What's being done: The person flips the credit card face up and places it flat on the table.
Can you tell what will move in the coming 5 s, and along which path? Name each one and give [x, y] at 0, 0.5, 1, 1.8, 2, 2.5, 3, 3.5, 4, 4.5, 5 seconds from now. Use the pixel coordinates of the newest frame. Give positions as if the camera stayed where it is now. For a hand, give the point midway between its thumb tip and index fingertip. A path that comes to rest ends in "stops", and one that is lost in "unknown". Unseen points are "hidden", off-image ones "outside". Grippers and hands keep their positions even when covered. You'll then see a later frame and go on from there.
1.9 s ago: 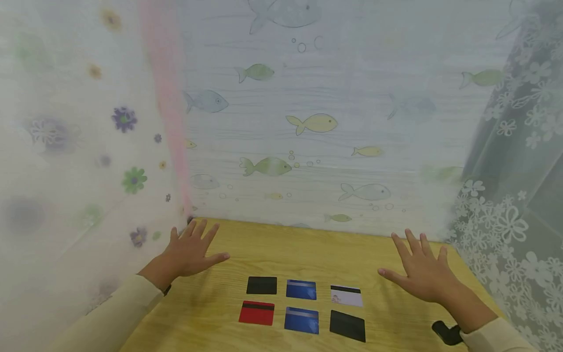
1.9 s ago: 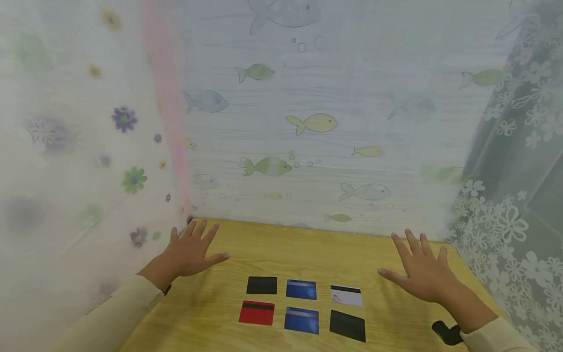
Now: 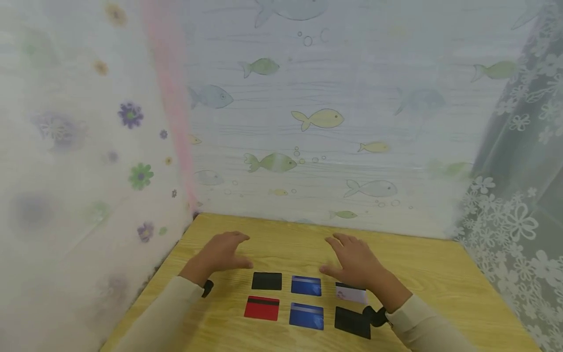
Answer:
black VIP card: [267, 281] [267, 281] [267, 281] [268, 280] [267, 280] [267, 280] [267, 281] [266, 279] [266, 273] stops
left hand: [248, 251] [253, 264] [256, 272] [255, 281] [254, 280] [253, 281] [253, 281] [253, 278] [256, 269] [261, 266] [262, 265]
right hand: [320, 253] [299, 263] [286, 272] [275, 282] [275, 282] [276, 284] [276, 285] [273, 280] [265, 274] [260, 271] [260, 269]

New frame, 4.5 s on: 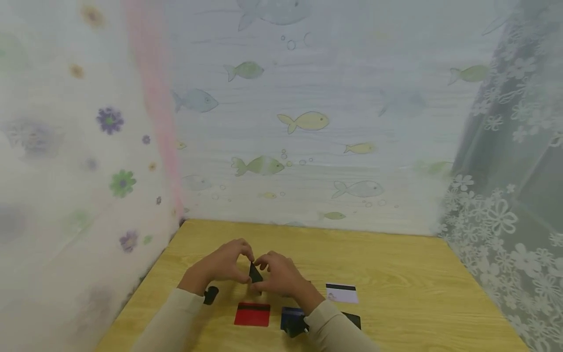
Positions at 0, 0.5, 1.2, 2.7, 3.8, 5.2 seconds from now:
left hand: [250, 271] [251, 270] [252, 277] [246, 283] [245, 286] [252, 283]
right hand: [250, 276] [249, 274] [250, 271] [263, 282] stops

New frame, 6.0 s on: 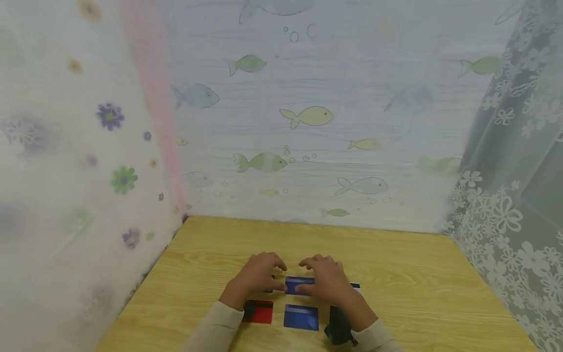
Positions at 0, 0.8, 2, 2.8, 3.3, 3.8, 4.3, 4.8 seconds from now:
blue credit card: [299, 285] [300, 286] [301, 288] [300, 288] [301, 285] [304, 282] [303, 278] [299, 272]
right hand: [294, 277] [307, 286] [306, 290] [306, 289] [303, 287] [296, 282] [294, 277] [295, 271]

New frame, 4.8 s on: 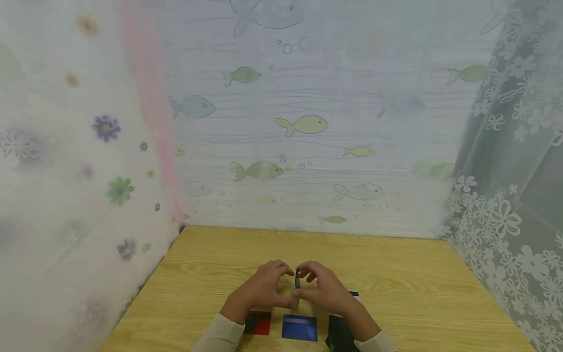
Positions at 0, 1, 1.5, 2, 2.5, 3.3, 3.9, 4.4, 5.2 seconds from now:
blue credit card: [297, 281] [296, 283] [298, 287] [299, 292] [298, 295] stops
left hand: [294, 290] [290, 292] [287, 292] [287, 295] [287, 297] stops
right hand: [292, 280] [297, 280] [303, 285] [304, 292] [304, 298] stops

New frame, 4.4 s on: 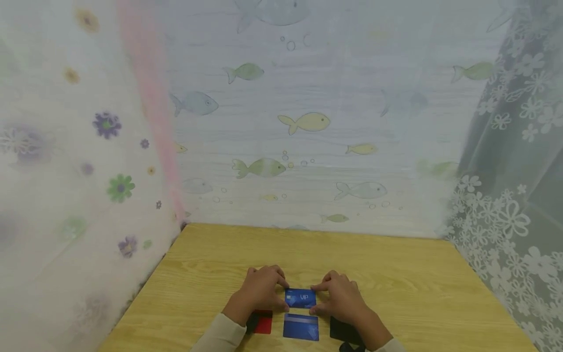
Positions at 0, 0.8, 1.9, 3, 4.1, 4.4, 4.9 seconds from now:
left hand: [289, 299] [289, 299] [300, 291] [332, 294] stops
right hand: [306, 300] [306, 300] [322, 294] [351, 292] [354, 298] stops

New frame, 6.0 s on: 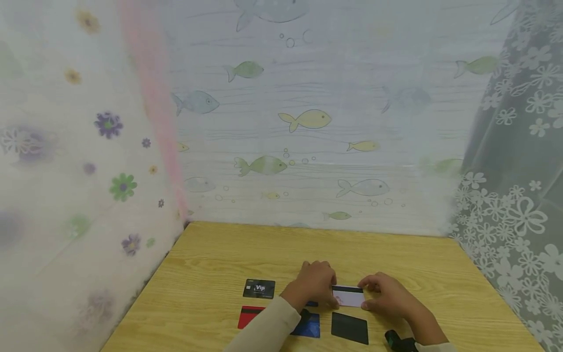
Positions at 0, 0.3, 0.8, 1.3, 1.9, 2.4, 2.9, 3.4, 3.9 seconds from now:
pale pink credit card: [348, 296] [348, 296] [349, 293] [350, 290] [350, 287] [349, 284] [348, 283] stops
left hand: [335, 298] [334, 299] [338, 292] [341, 287] [346, 284] [350, 281] [349, 284] [348, 288] [346, 293]
right hand: [357, 297] [356, 297] [355, 296] [349, 294] [344, 288] [344, 286] [344, 283] stops

